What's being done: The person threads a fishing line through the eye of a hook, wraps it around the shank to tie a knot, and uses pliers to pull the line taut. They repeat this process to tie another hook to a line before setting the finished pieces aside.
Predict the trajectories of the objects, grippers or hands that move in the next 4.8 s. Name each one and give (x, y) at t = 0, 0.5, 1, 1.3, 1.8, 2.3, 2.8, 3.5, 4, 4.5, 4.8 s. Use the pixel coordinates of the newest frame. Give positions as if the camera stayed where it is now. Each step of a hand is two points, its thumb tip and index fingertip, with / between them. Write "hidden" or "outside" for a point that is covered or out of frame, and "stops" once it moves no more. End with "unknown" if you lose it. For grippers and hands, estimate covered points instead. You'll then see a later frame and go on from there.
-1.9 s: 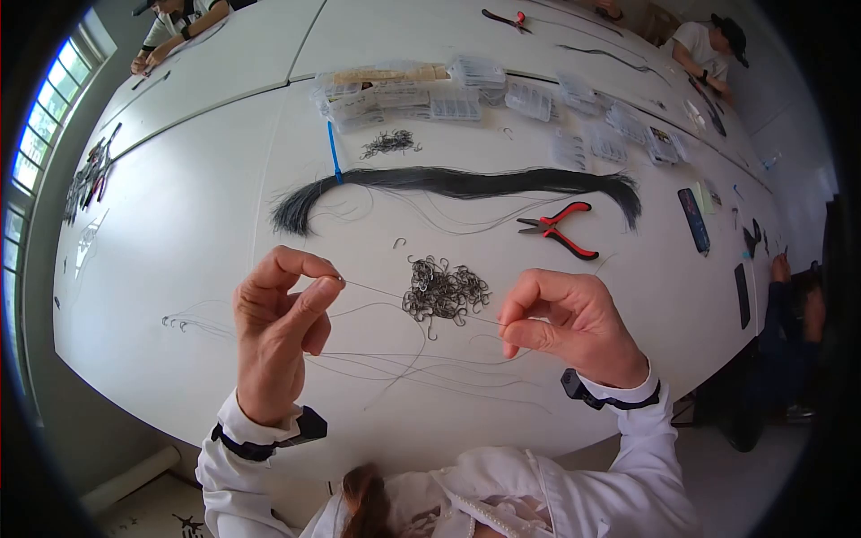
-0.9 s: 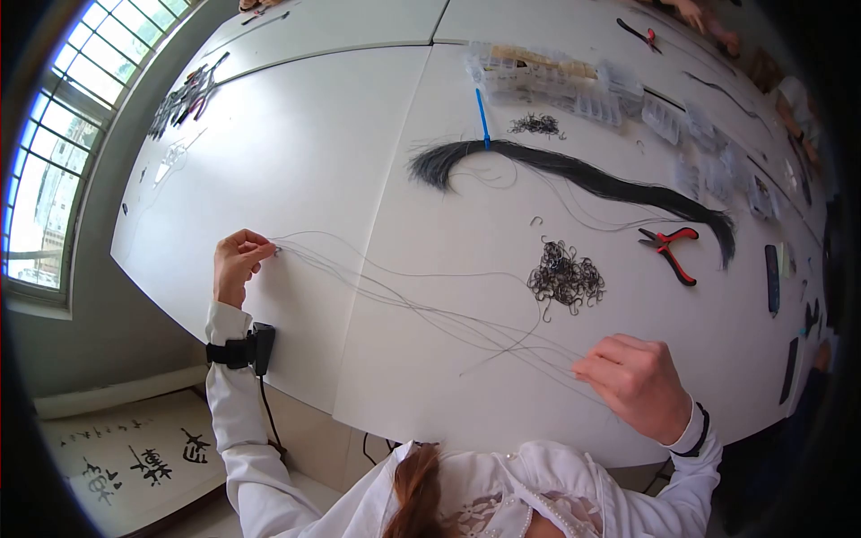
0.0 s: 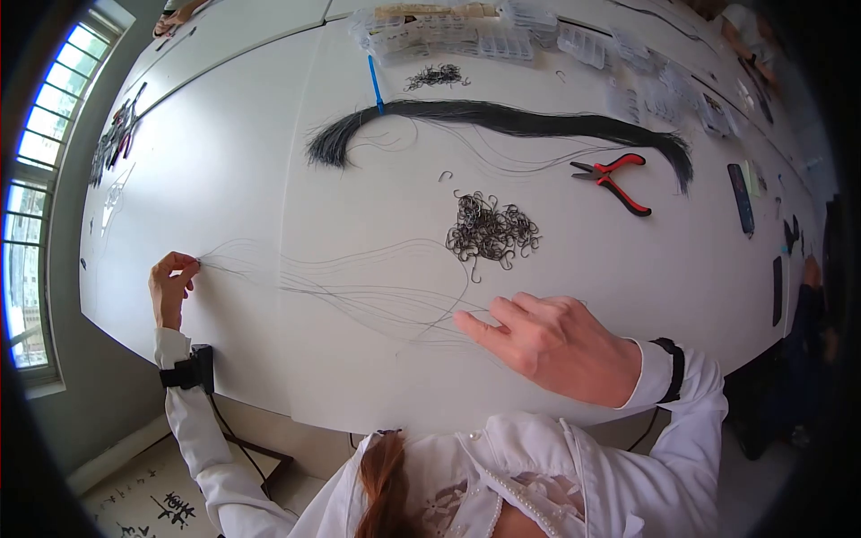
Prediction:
small bunch of hooked fishing lines: (357, 296) (351, 296) (353, 297) (368, 297) (371, 307) (371, 309) (396, 318) stops
single black fishing line: hidden hidden hidden hidden hidden hidden (511, 166) (521, 169) (505, 167) (512, 151) (521, 129)
left hand: (194, 267)/(193, 265) (191, 260)/(192, 252) (191, 259)/(192, 252) (192, 259)/(193, 253) (191, 259)/(193, 254) (188, 257)/(192, 254) (182, 258)/(185, 255) (214, 223)/(215, 217) (466, 146)/(464, 143) (466, 145)/(472, 119) (502, 151)/(500, 141)
right hand: (514, 341)/(493, 323) (524, 338)/(489, 299) (518, 342)/(478, 321) (570, 341)/(554, 336) (559, 345)/(530, 326) (576, 332)/(553, 320) (523, 160)/(531, 157) (526, 144)/(535, 137) (516, 172)/(522, 166) (523, 152)/(530, 149) (537, 127)/(545, 116)

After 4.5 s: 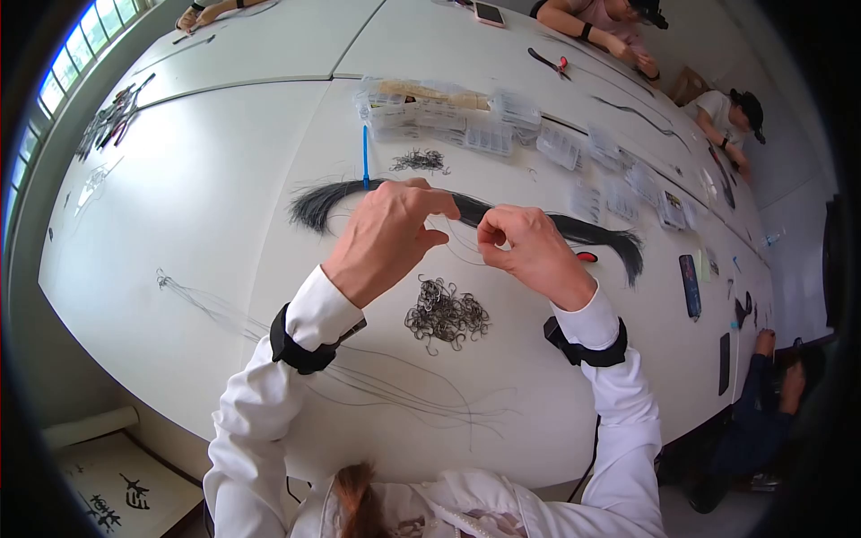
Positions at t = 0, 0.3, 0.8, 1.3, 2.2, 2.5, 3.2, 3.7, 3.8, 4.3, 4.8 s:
single black fishing line: (478, 247) (489, 232) (562, 236) (541, 308) (522, 299) (509, 319) (551, 281) (547, 280) (546, 279) (530, 284) (521, 281)
left hand: (439, 239)/(448, 217) (469, 249)/(469, 240) (467, 216)/(443, 214) (492, 306)/(484, 299) (483, 297)/(479, 291) (492, 315)/(489, 310) (454, 352)/(461, 337) (441, 331)/(448, 322) (443, 329)/(444, 325) (451, 317)/(451, 311) (439, 317)/(456, 302)
right hand: (487, 250)/(494, 247) (503, 231)/(511, 223) (649, 257)/(656, 257) (670, 287)/(675, 260) (537, 304)/(544, 288) (492, 352)/(489, 288) (563, 282)/(567, 285) (556, 283)/(561, 283) (554, 284)/(561, 283) (539, 286)/(545, 285) (529, 284)/(535, 280)

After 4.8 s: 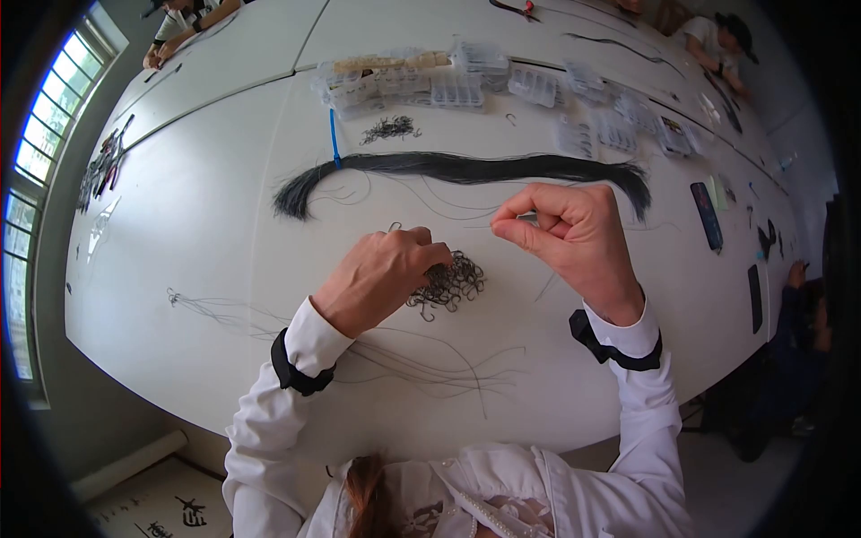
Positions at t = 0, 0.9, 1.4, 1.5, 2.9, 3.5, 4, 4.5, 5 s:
single black fishing line: (491, 226) (487, 230) (487, 226) (486, 226) (490, 258) (518, 233) (523, 241) (525, 232) (544, 240)
small dark fishing hook: hidden hidden (438, 247) (439, 247) (481, 258) (514, 234) (510, 245) (515, 247) (515, 256)
left hand: (426, 280)/(440, 261) (432, 273)/(432, 264) (421, 258)/(426, 252) (420, 260)/(427, 254) (485, 271)/(483, 281) (506, 238)/(507, 227) (499, 230)/(491, 241) (513, 246)/(506, 258) (512, 250)/(501, 263)
right hand: (501, 227)/(507, 222) (498, 226)/(505, 224) (498, 224)/(505, 222) (497, 223)/(504, 221) (496, 258)/(494, 252) (532, 228)/(505, 232) (519, 237)/(529, 211) (537, 226)/(546, 218) (566, 220)/(571, 199)

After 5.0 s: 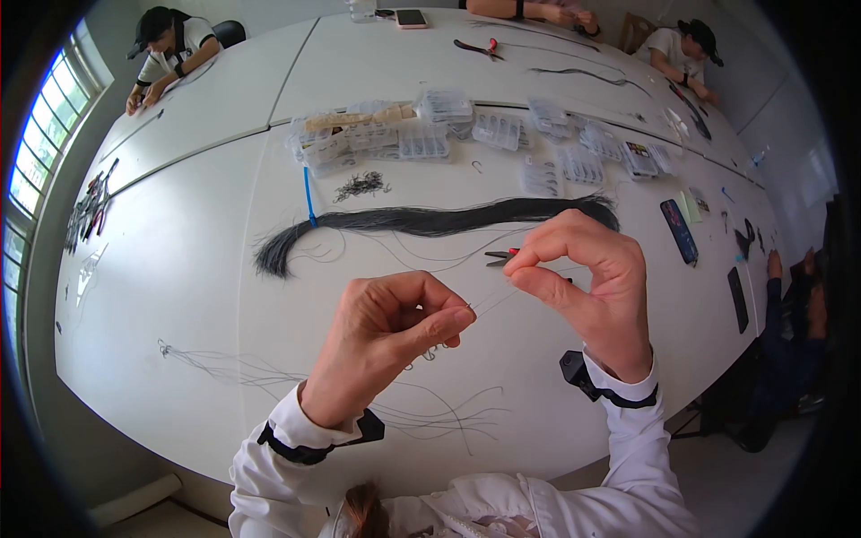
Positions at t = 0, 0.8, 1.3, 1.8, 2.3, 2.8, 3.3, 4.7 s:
single black fishing line: (498, 300) (495, 317) (486, 319) (481, 314) (474, 314) (475, 320) (505, 304) (548, 293)
small dark fishing hook: (472, 316) (479, 328) (477, 320) (477, 323) (470, 318) (471, 323) (474, 314) (474, 334)
left hand: (469, 312)/(461, 323) (476, 336)/(465, 343) (471, 314)/(472, 339) (470, 318)/(469, 323) (462, 320)/(459, 328) (464, 323)/(457, 333) (465, 315)/(460, 325) (465, 335)/(458, 341)
right hand: (518, 279)/(521, 261) (494, 332)/(494, 308) (499, 317)/(504, 315) (498, 315)/(499, 315) (486, 321)/(489, 312) (489, 326)/(490, 308) (460, 374)/(437, 301) (702, 154)/(690, 135)

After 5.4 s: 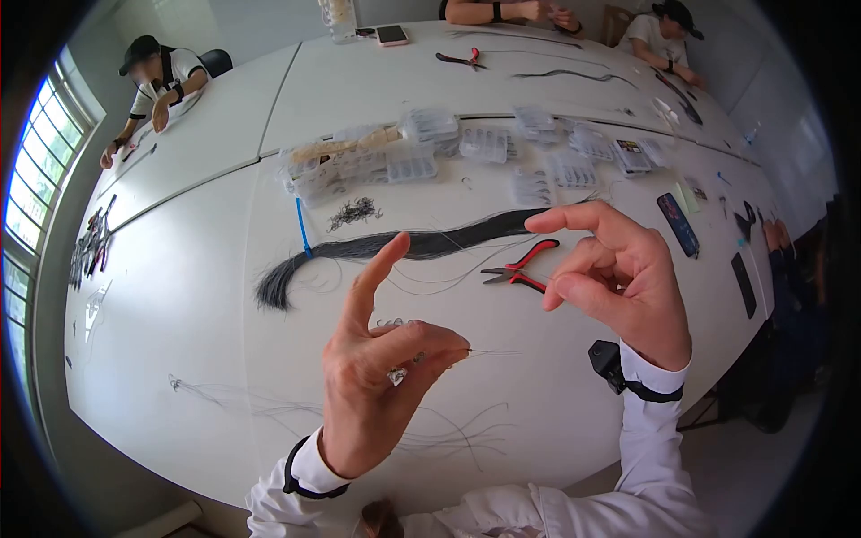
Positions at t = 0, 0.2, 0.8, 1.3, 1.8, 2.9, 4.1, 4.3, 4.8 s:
single black fishing line: (504, 299) (510, 308) (507, 340) (477, 342) (490, 344) (485, 352) (475, 343) stops
left hand: (448, 355)/(459, 350) (448, 356)/(460, 352) (461, 363)/(463, 363) (457, 361)/(461, 357) (450, 358)/(451, 355) (453, 364)/(461, 362) (462, 358)/(459, 346) stops
right hand: (568, 282)/(548, 256) (572, 309)/(547, 269) (544, 282)/(523, 231) (478, 345)/(477, 332) (504, 350)/(509, 344) (499, 348)/(506, 345) (483, 345)/(493, 343) stops

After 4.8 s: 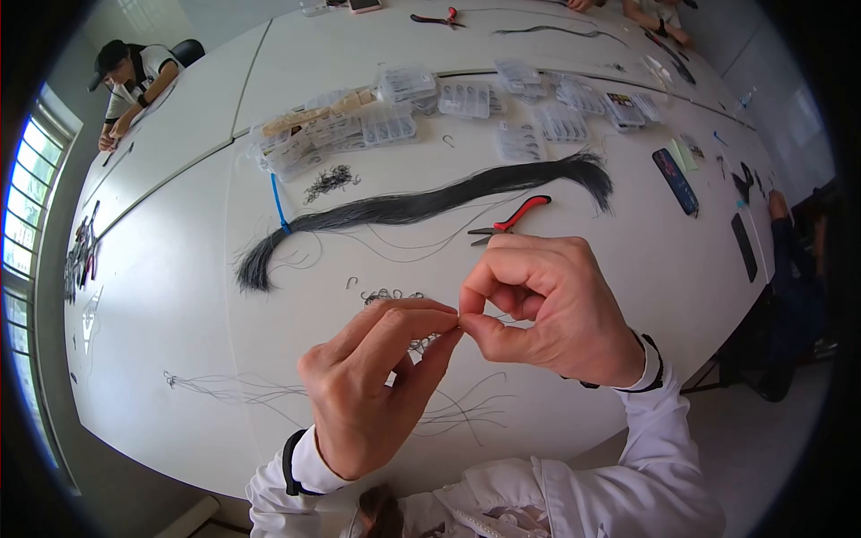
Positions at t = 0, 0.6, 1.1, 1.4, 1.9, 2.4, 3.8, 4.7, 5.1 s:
single black fishing line: (460, 317) (464, 323) (473, 332) (441, 341) (445, 333) (447, 344) (450, 341) (452, 319) (457, 317)
small dark fishing hook: (457, 321) (448, 329) (461, 350) (435, 335) (424, 321) (443, 347) (459, 349) (457, 341) (462, 336)
left hand: (445, 334)/(443, 322) (424, 341)/(432, 334) (440, 356)/(445, 348) (421, 340)/(416, 335) (407, 329)/(406, 324) (425, 355)/(430, 351) (437, 361)/(444, 349) (432, 346)/(433, 339) (442, 351)/(443, 336)
right hand: (471, 321)/(479, 313) (483, 317)/(485, 308) (486, 317)/(485, 304) (449, 348)/(452, 338) (467, 347)/(464, 344) (446, 342)/(447, 332) (442, 355)/(442, 341) (477, 345)/(474, 329) (488, 329)/(488, 320)

